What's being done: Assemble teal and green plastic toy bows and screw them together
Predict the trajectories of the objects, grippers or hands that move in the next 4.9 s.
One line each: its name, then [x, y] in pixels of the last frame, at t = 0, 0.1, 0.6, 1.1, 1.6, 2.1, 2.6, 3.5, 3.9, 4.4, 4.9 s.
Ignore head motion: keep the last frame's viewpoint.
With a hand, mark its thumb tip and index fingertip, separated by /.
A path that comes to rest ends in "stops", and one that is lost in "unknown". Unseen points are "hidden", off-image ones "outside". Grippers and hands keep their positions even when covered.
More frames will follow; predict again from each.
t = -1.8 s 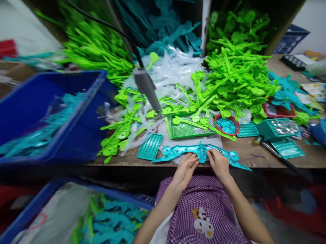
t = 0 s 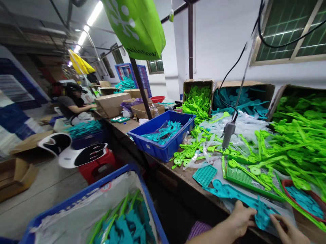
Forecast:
teal plastic bow body: [262, 213] [260, 212] [264, 207] [262, 206] [262, 206] [262, 205] [265, 207] stops
left hand: [259, 210]/[248, 202] [260, 209]/[251, 203] [262, 205]/[255, 204] [262, 204]/[252, 204] [262, 203]/[253, 203] [264, 203]/[258, 202] [266, 205]/[262, 207] [265, 206]/[258, 209] [267, 206]/[260, 206] [267, 207]/[258, 208] [267, 213]/[259, 214]
right hand: [268, 216]/[265, 214] [266, 204]/[264, 208] [278, 214]/[275, 222] [273, 212]/[271, 220] [270, 214]/[268, 216] [265, 210]/[264, 215] [278, 219]/[273, 220] [272, 214]/[271, 216] [274, 216]/[273, 218] [267, 210]/[264, 202] [274, 214]/[268, 210]

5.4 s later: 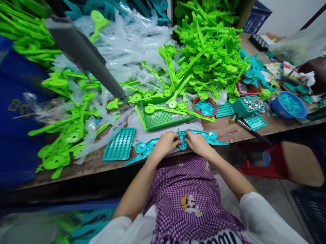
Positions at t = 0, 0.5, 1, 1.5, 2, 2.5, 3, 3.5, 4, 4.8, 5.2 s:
left hand: [181, 142]/[181, 143] [179, 145]/[181, 141] [178, 145]/[179, 140] [178, 141]/[179, 142] [177, 141]/[176, 141] [163, 142]/[162, 143] [163, 145]/[163, 147] [162, 145]/[162, 147] [158, 143]/[158, 146] [104, 138]/[101, 140] [114, 130]/[111, 129]
right hand: [186, 141]/[184, 138] [186, 145]/[184, 142] [189, 142]/[186, 141] [186, 143]/[186, 138] [188, 138]/[187, 138] [188, 138]/[187, 139] [186, 140]/[183, 141] [187, 140]/[182, 141] [186, 140]/[184, 140] [194, 140]/[196, 131] [197, 136]/[197, 133]

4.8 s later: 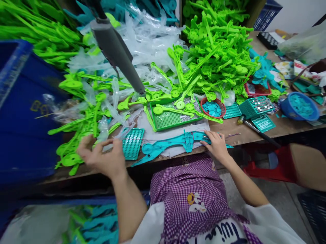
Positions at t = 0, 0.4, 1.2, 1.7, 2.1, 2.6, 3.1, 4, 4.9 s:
teal plastic bow body: [187, 141] [188, 140] [185, 134] [185, 135] [189, 136] [192, 135] [176, 124] stops
left hand: [118, 137]/[115, 139] [125, 130]/[123, 129] [121, 138]/[120, 140] [123, 139]/[121, 141] [127, 142]/[122, 148] [141, 149]/[142, 147] [127, 144]/[128, 142] [84, 89]/[79, 85] [102, 129]/[89, 130]
right hand: [202, 140]/[203, 131] [205, 136]/[204, 133] [191, 140]/[188, 136] [183, 129]/[186, 129] [191, 130]/[192, 130] [196, 130]/[196, 130] [171, 119]/[168, 120] [168, 140]/[166, 143] [141, 129]/[142, 134]

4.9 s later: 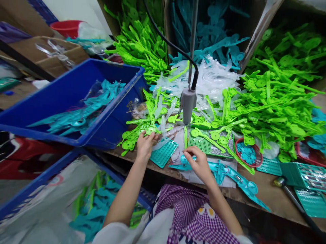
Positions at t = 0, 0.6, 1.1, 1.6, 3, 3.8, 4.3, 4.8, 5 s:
green plastic bow limb with round hub: [177, 120] [177, 120] [174, 117] [176, 122] [178, 146] [184, 144] [185, 144] [180, 148] [180, 150]
left hand: [153, 131]/[146, 129] [171, 124]/[170, 120] [174, 122]/[173, 121] [157, 118]/[157, 115] [176, 158]/[174, 158] [180, 161]/[180, 158] [180, 166]/[181, 166] [175, 164]/[175, 167] [175, 166]/[175, 167]

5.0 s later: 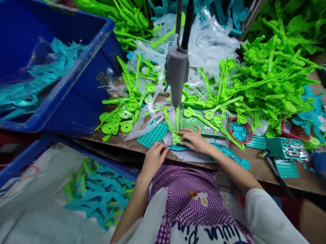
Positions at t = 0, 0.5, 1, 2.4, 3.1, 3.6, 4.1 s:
left hand: [167, 148]/[168, 150] [166, 149]/[168, 148] [175, 124]/[175, 124] [167, 138]/[169, 132] [175, 148]/[174, 138] [174, 144]/[174, 134] [175, 144]/[174, 135]
right hand: [180, 144]/[180, 144] [183, 150]/[180, 138] [195, 142]/[194, 144] [183, 126]/[181, 127] [171, 131]/[170, 133] [166, 121]/[168, 123] [166, 122]/[168, 125]

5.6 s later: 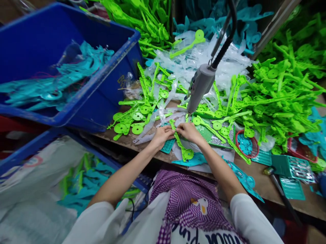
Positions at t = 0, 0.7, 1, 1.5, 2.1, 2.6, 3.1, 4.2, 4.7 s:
right hand: [176, 130]/[176, 132] [174, 133]/[173, 135] [177, 136]/[176, 136] [180, 142]/[178, 143] [181, 144]/[179, 147] [182, 148]/[178, 147] [182, 150]/[177, 145] [180, 146]/[178, 143] [174, 130]/[174, 131]

